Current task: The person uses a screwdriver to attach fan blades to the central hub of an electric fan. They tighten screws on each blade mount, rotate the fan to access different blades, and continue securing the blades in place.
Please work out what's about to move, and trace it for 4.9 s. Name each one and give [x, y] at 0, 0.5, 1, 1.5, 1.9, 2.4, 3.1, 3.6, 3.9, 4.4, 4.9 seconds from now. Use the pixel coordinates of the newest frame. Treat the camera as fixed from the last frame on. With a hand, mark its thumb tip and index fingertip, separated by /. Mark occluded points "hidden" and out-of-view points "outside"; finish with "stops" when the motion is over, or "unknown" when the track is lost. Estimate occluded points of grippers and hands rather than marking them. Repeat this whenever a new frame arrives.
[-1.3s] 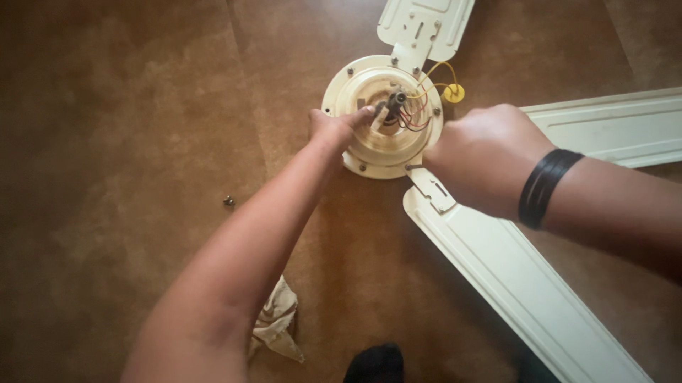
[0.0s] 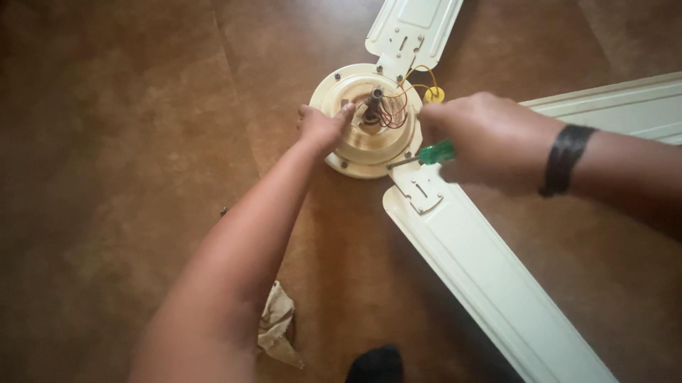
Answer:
green-handled screwdriver: [423, 157] [418, 152] [406, 163] [429, 160] [438, 156] [419, 147] [404, 156] [417, 154] [431, 149] [508, 103] [586, 100]
right hand: [439, 166]/[425, 137] [443, 156]/[441, 154] [426, 177]/[443, 177] [436, 154]/[421, 151] [451, 175]/[451, 145] [435, 148]/[419, 143] [432, 146]/[432, 149] [431, 139]/[430, 142] [447, 135]/[456, 136] [541, 126]/[562, 117] [588, 126]/[620, 131]

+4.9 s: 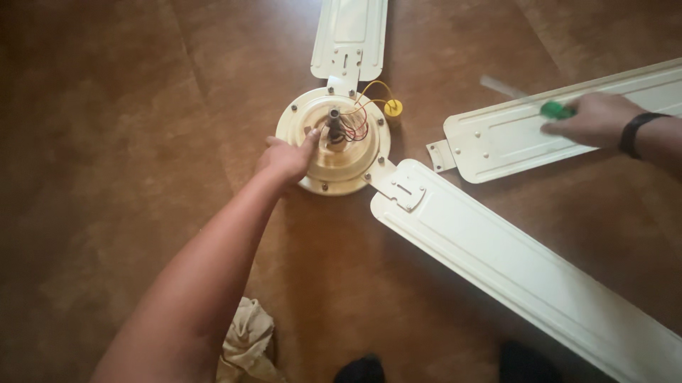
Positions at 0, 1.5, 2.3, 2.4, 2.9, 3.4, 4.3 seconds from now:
green-handled screwdriver: [539, 106] [599, 63] [503, 100] [498, 100] [521, 112] [518, 135] [501, 163]
cream ceiling fan hub with two blades: [334, 140] [366, 140] [366, 133] stops
cream fan blade: [581, 119] [581, 119] [564, 90] [567, 96] [579, 144] [568, 181] [544, 223]
left hand: [318, 131]/[263, 139] [369, 204]/[370, 139] [378, 194]/[376, 140] [377, 194]/[378, 139] [385, 188]/[375, 134] [389, 191]/[378, 132] [388, 193]/[385, 133]
right hand: [544, 131]/[573, 133] [589, 89]/[610, 91] [514, 128]/[505, 93] [509, 131]/[506, 97] [522, 137]/[530, 131] [516, 155]/[522, 163] [494, 178]/[504, 191]

